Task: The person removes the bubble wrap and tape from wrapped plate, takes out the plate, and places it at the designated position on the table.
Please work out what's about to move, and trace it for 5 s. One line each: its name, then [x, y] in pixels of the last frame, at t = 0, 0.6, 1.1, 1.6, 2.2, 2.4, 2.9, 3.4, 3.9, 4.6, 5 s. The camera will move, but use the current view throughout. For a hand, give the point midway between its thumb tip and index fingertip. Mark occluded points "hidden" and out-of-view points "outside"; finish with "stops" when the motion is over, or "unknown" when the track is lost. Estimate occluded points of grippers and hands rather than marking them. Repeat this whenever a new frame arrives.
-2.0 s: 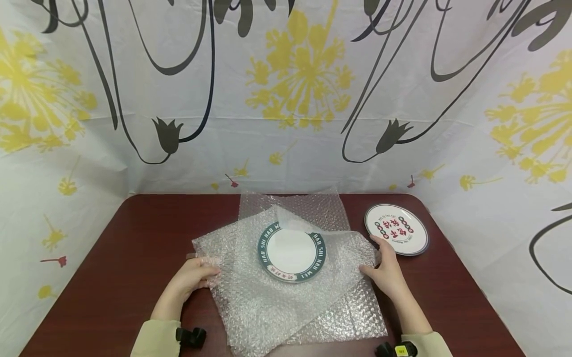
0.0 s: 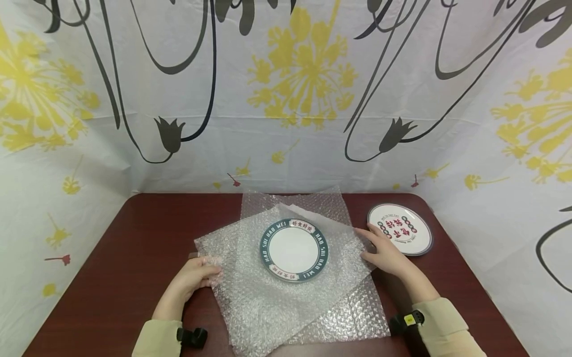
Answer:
left hand: [226, 269] [224, 270] [225, 268] [222, 270] [215, 268] [212, 270] [211, 260] [226, 257] [239, 257] [246, 262] unknown
right hand: [364, 242] [361, 243] [360, 247] [361, 248] [362, 249] [362, 247] [359, 242] [350, 241] [341, 242] [333, 251] [330, 254]

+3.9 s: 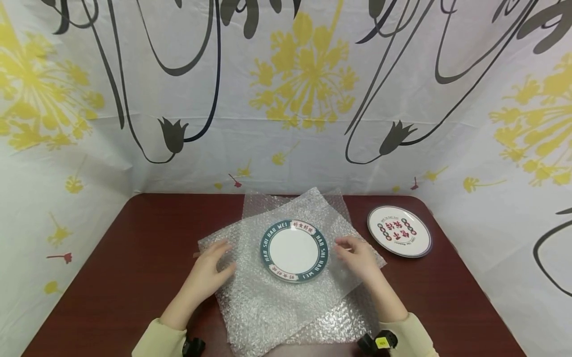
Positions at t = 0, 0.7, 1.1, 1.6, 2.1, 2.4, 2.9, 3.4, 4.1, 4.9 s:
white plate with teal rim: [294, 251] [294, 251] [294, 251] [294, 251] [295, 251] [295, 251] [301, 248] [312, 241] [337, 231] [367, 224]
right hand: [341, 244] [333, 253] [330, 255] [331, 256] [330, 258] [331, 257] [337, 255] [349, 250] [373, 246] [399, 245]

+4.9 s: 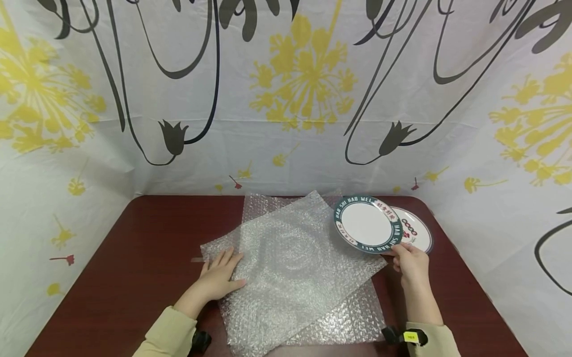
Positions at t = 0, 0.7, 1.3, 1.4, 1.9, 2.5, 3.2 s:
white plate with teal rim: [367, 224] [391, 226] [402, 230] stops
right hand: [400, 245] [415, 250] [422, 254] stops

